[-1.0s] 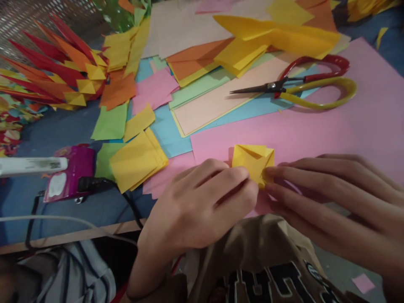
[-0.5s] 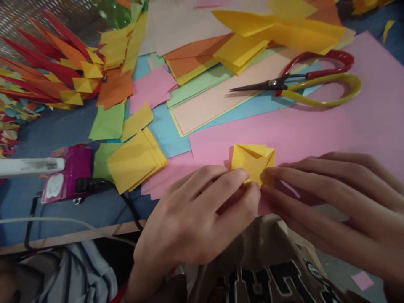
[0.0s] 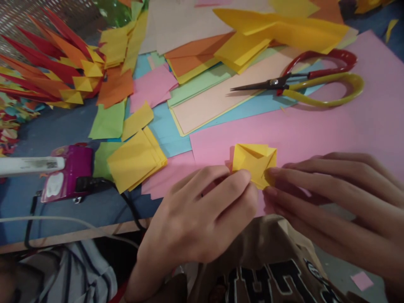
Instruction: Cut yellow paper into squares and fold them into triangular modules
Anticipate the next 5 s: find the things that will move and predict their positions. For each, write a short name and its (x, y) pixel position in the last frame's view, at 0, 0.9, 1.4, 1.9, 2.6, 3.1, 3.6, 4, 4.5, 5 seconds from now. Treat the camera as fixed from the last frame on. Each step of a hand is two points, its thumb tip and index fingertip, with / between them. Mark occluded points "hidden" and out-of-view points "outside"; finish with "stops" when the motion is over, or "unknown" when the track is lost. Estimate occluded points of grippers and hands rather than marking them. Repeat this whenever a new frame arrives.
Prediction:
small folded yellow paper module: (255, 164) (264, 164) (265, 180) (263, 179) (262, 178) (265, 174) (262, 173) (263, 174) (263, 171) (261, 179)
left hand: (245, 199)/(253, 193) (260, 182)/(260, 169) (250, 174)/(251, 179) (247, 193)/(251, 183) (250, 191)/(256, 190) (254, 177)/(256, 178) (249, 169)/(253, 176) (249, 170)/(250, 179) (249, 170)/(252, 175) (249, 198)/(254, 184)
right hand: (284, 201)/(274, 199) (288, 160)/(260, 144) (297, 164)/(279, 168) (314, 190)/(278, 178) (302, 194)/(270, 184) (287, 189)/(268, 176) (284, 185)/(272, 176) (290, 187)/(271, 174) unknown

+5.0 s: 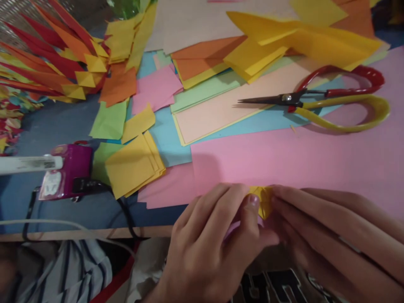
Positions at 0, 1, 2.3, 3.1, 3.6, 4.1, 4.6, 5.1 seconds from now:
small folded yellow paper module: (261, 200) outside hidden outside outside outside stops
yellow paper square: (131, 164) (131, 164) (131, 164) (131, 164) (131, 164) (131, 164) (133, 161) (140, 159)
left hand: (247, 218)/(254, 205) (225, 204)/(233, 193) (226, 187)/(227, 174) (225, 188)/(228, 175) (223, 189)/(228, 173) (224, 190)/(232, 176) (148, 193)/(136, 171) (130, 190)/(143, 183)

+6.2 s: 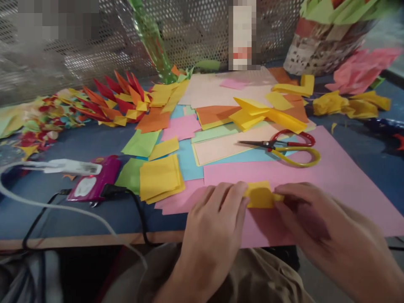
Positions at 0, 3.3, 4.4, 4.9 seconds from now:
yellow paper square: (259, 195) (252, 201) (236, 182) (237, 182)
scissors with red and yellow handles: (281, 147) (281, 147) (282, 147) (358, 130)
left hand: (242, 198)/(247, 189) (247, 220)/(253, 219) (234, 202)/(205, 186) (238, 199)/(234, 184)
right hand: (282, 207)/(274, 195) (286, 210)/(277, 188) (295, 151)/(288, 145) (344, 157)/(337, 150)

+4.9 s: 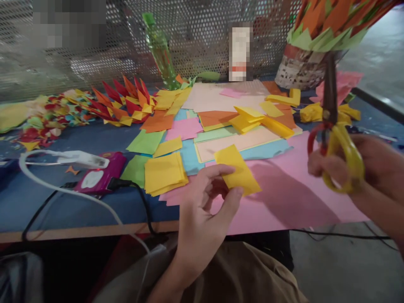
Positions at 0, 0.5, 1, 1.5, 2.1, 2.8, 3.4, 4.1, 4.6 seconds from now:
yellow paper square: (237, 170) (234, 162) (241, 164) (241, 164) (242, 165) (241, 164) (240, 165) (239, 170) (238, 170)
scissors with red and yellow handles: (331, 130) (317, 168) (297, 223) (298, 220) (296, 226) (295, 226) (294, 223) (282, 182) (276, 158)
left hand: (238, 186)/(234, 172) (237, 182)/(229, 158) (243, 182)/(237, 158) (243, 181)/(236, 157) (243, 182)/(237, 159) (243, 183)/(237, 159) (241, 182)/(236, 159) (241, 189)/(232, 163) (238, 187)/(234, 167)

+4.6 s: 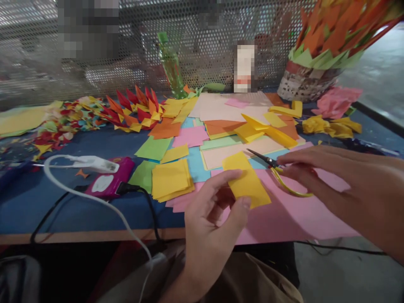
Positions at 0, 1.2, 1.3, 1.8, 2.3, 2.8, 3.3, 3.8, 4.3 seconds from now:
yellow paper square: (246, 180) (246, 190) (246, 192) (251, 199) (246, 193) (255, 194) (252, 195) (251, 204) (244, 193)
left hand: (246, 197)/(242, 177) (242, 200)/(246, 188) (238, 195)/(242, 186) (233, 193)/(232, 175) (249, 200)/(238, 173) (230, 195)/(224, 177) (240, 199)/(244, 194) (236, 210)/(245, 210) (237, 218)/(245, 215)
right hand: (288, 178)/(275, 169) (258, 195)/(250, 187) (254, 202)/(247, 197) (263, 198)/(255, 194) (254, 205)/(252, 194) (265, 201)/(263, 185) (258, 203)/(253, 183) (268, 218)/(260, 215) (266, 225)/(255, 212)

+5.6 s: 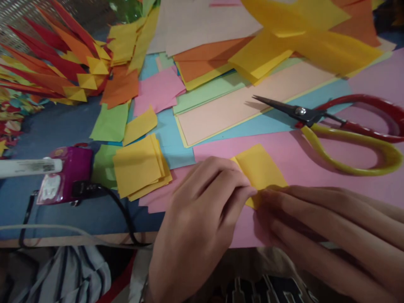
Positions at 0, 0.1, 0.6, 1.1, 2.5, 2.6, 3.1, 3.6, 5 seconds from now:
yellow paper square: (259, 173) (259, 173) (249, 173) (274, 198) (249, 208) (250, 210) (251, 212) (254, 212) (250, 193)
left hand: (248, 185)/(250, 193) (247, 188)/(250, 193) (232, 218)/(247, 204) (260, 238)/(248, 201) (222, 182)/(227, 178) (227, 190)/(236, 188) (231, 212)/(242, 198) (226, 208)/(237, 194) (240, 207)/(242, 212)
right hand: (296, 234)/(262, 226) (295, 238)/(262, 228) (291, 230)/(257, 212) (302, 225)/(281, 210) (280, 203)/(247, 191) (277, 207)/(247, 191) (278, 207)/(248, 194) (281, 210)/(250, 194) (293, 237)/(267, 227)

